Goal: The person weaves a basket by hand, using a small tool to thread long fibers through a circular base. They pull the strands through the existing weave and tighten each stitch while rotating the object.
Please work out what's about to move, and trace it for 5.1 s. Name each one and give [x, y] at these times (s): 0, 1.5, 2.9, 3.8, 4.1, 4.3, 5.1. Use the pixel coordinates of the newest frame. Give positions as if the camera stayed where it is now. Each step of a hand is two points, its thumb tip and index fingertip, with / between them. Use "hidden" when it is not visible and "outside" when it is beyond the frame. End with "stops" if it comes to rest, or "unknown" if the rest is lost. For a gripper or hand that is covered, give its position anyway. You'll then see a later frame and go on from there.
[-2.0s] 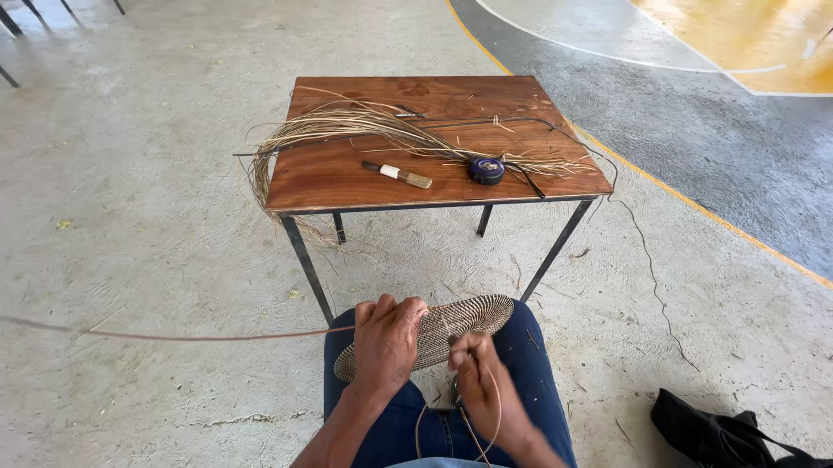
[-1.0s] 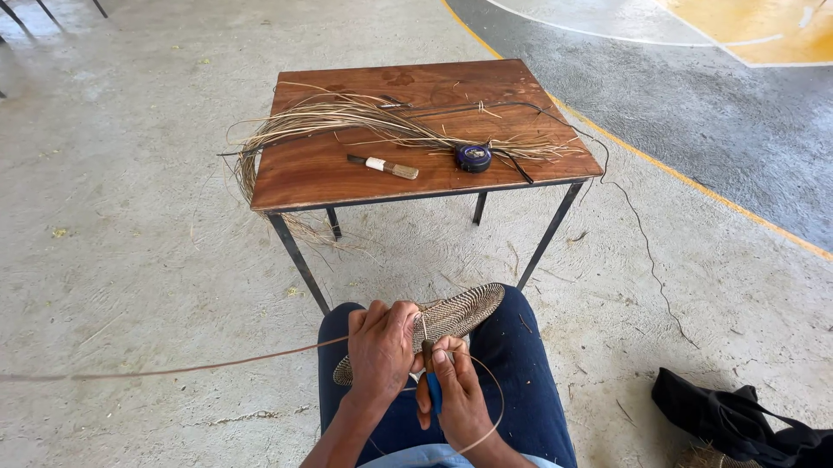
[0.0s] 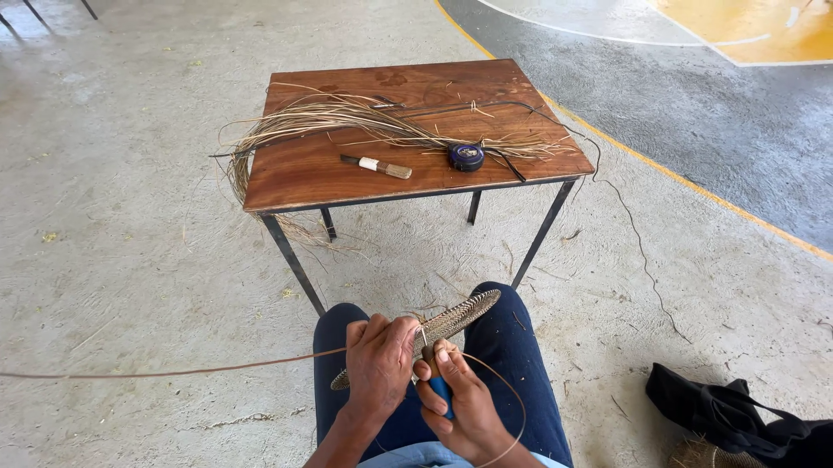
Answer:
blue-handled awl: [435, 371] [485, 462] [485, 462] [480, 463] [492, 437] [482, 372] [428, 373]
thin pale weaving fiber: [522, 413] [494, 386] [389, 379] [450, 398] [461, 406] [463, 406] [504, 407]
left hand: [420, 330]/[415, 324] [411, 342]/[409, 335] [410, 347]/[411, 336] [405, 322]/[403, 317] [398, 325]/[397, 309] [401, 323]/[399, 310] [416, 345]/[411, 337]
right hand: [446, 345]/[437, 354] [426, 329]/[426, 323] [418, 335]/[422, 334] outside/[479, 464] [492, 452]/[489, 445] [477, 396]/[473, 396] [437, 365]/[427, 367]

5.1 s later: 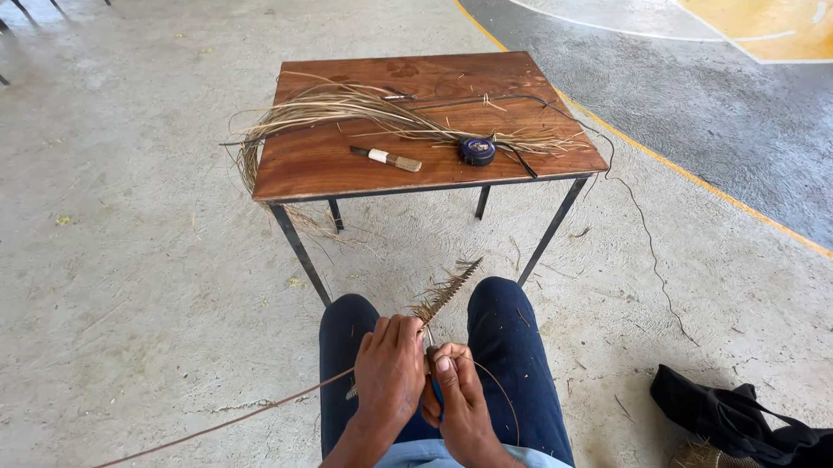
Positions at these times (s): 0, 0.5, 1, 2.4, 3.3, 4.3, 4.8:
oval woven basket base: [419, 324] [423, 336] [424, 334] [427, 333] [433, 337] [432, 353] [431, 351]
blue-handled awl: [435, 365] [444, 379] [451, 372] [477, 315] [493, 328] [479, 351] [471, 342]
thin pale weaving fiber: [509, 403] [518, 410] [436, 418] [459, 437] [491, 396] [481, 395] [470, 393]
left hand: [424, 337]/[418, 330] [433, 355]/[427, 348] [428, 343]/[424, 336] [433, 331]/[430, 320] [439, 353]/[434, 334] [433, 380]/[431, 364] [425, 367]/[420, 356]
right hand: [444, 358]/[433, 360] [453, 375]/[445, 375] [465, 382]/[458, 386] [457, 326]/[458, 296] [463, 323]/[458, 318] [449, 353]/[448, 347] [438, 349]/[441, 346]

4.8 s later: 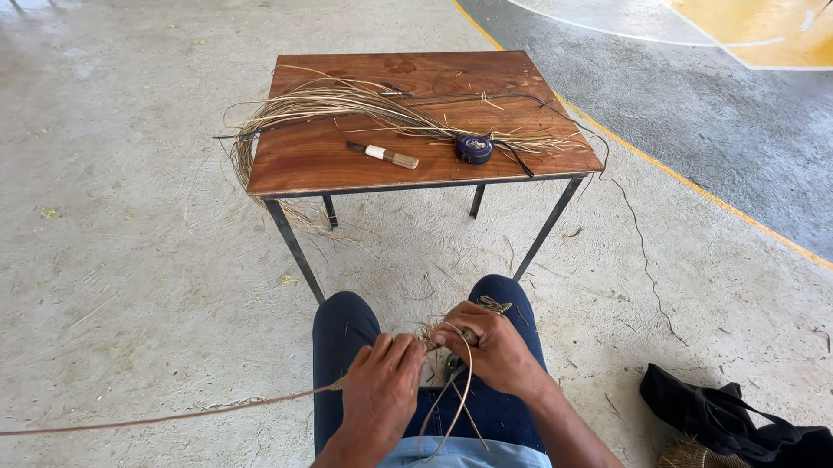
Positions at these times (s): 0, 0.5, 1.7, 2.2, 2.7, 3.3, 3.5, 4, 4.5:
oval woven basket base: [427, 346] [415, 333] [412, 324] [413, 324] [414, 323] [416, 325] [416, 324] [416, 327] [418, 333]
blue-handled awl: [469, 337] [460, 319] [450, 307] [443, 303] [443, 302] [445, 304] [444, 308] [450, 315] [449, 316]
thin pale weaving fiber: [466, 387] [449, 381] [416, 363] [424, 369] [427, 369] [405, 370] [406, 370] [427, 375] [388, 374]
left hand: [422, 362]/[416, 350] [408, 335]/[407, 311] [404, 316]/[405, 306] [412, 305]/[401, 305] [411, 308]/[402, 302] [406, 311]/[400, 297] [406, 305]/[400, 301] [408, 306]/[393, 291] [404, 330]/[402, 316]
right hand: [435, 343]/[437, 340] [424, 322]/[427, 309] [419, 322]/[426, 301] [412, 318]/[426, 307] [411, 318]/[431, 306] [422, 314]/[430, 307] [422, 315]/[430, 309] [430, 319]/[430, 310] [427, 322]/[428, 318]

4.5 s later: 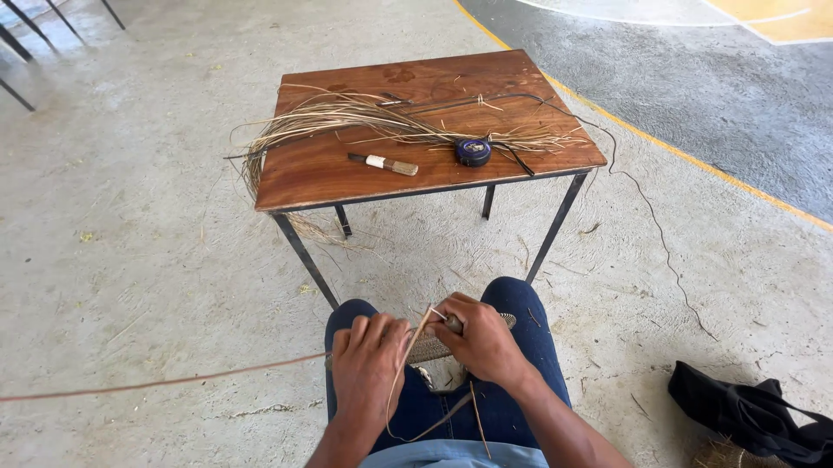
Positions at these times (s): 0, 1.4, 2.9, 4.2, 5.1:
blue-handled awl: [453, 324] [432, 304] hidden [453, 312] [431, 352]
thin pale weaving fiber: [394, 383] [474, 411] [392, 379] [456, 362] [427, 295]
left hand: [408, 340]/[405, 326] [412, 330]/[409, 326] [402, 312]/[408, 300] [408, 341]/[410, 326] [407, 324]/[405, 318]
right hand: [431, 330]/[432, 326] [418, 318]/[418, 314] [412, 429]/[405, 425] [423, 319]/[425, 313] [420, 355]/[411, 337]

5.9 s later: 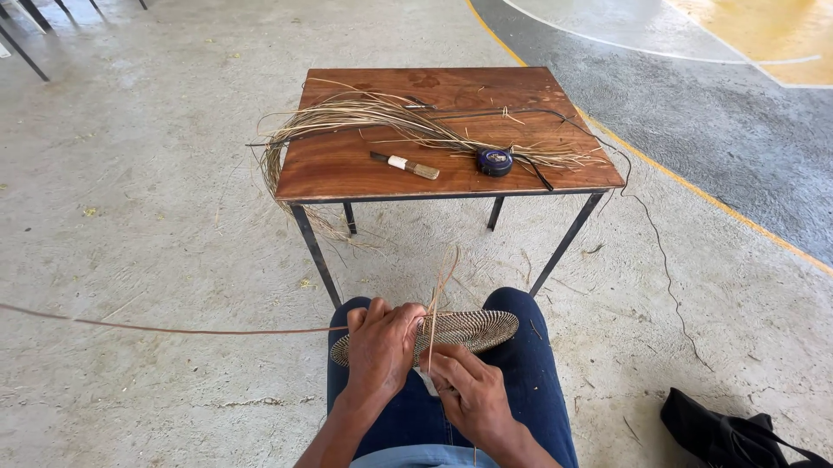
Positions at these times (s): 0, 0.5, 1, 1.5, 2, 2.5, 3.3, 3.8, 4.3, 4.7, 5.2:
blue-handled awl: [446, 373] [451, 264] [462, 323] [525, 347] [692, 422] [515, 310] [440, 346] [426, 394] [465, 304] [463, 294] [454, 295]
thin pale weaving fiber: [439, 292] [458, 250] [435, 236] [449, 314] [518, 372] [501, 336] [421, 323] [461, 343] [484, 408] [439, 339] [436, 333]
left hand: [423, 321]/[421, 312] [422, 324]/[427, 308] [413, 319]/[429, 303] [415, 302]/[428, 292] [414, 302]/[427, 292] [412, 313]/[427, 299] [415, 305]/[427, 293] [417, 304]/[426, 293] [413, 314]/[425, 301] [415, 321]/[419, 304] [413, 325]/[416, 315]
right hand: [430, 372]/[425, 359] [431, 261]/[429, 253] [445, 306]/[442, 295] [474, 325]/[468, 326] outside/[744, 446] [489, 303]/[489, 291] [422, 337]/[421, 321] [404, 380]/[405, 372] [445, 293]/[442, 289] [436, 294]/[437, 290] [426, 299]/[430, 300]

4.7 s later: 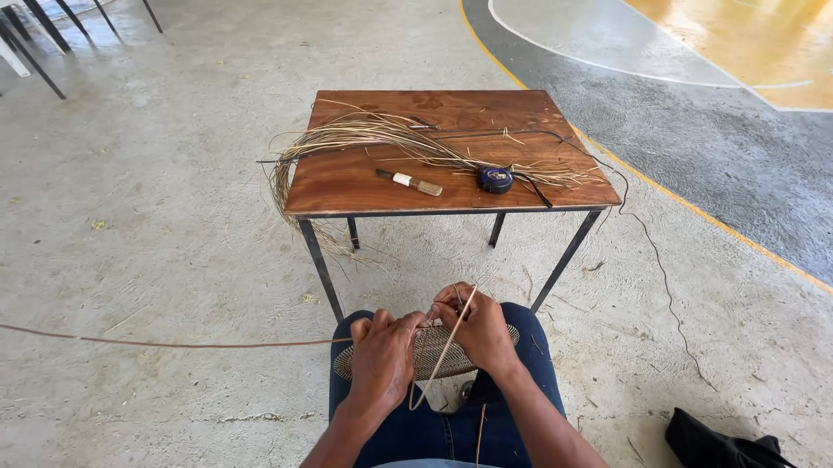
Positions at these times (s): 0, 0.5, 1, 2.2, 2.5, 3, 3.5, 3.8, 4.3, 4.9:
oval woven basket base: [427, 351] [428, 352] [428, 353] [431, 350] [427, 346] [426, 343] [427, 344] [429, 341] [419, 336] [430, 351]
blue-handled awl: [466, 308] [457, 310] [452, 312] [453, 305] [450, 293] [437, 341] [436, 336] [420, 402] [448, 359] [476, 317]
thin pale weaving fiber: [442, 354] [439, 347] [431, 341] [448, 254] [439, 255] [417, 272] [414, 275] [418, 343] [494, 429] [454, 380]
left hand: [418, 335]/[423, 319] [416, 339]/[420, 329] [418, 337]/[420, 329] [421, 327]/[427, 319] [416, 323]/[431, 308] [411, 315]/[427, 301] [405, 317]/[422, 300] [413, 313]/[428, 298] [401, 296]/[415, 284] [421, 333]/[417, 317]
right hand: [439, 309]/[440, 304] [430, 314]/[434, 314] [428, 315]/[433, 323] [435, 301]/[434, 296] [429, 296]/[431, 292] [426, 340]/[425, 335] [423, 329]/[422, 314] [401, 400]/[395, 394] [398, 404]/[385, 391] [452, 313]/[442, 293]

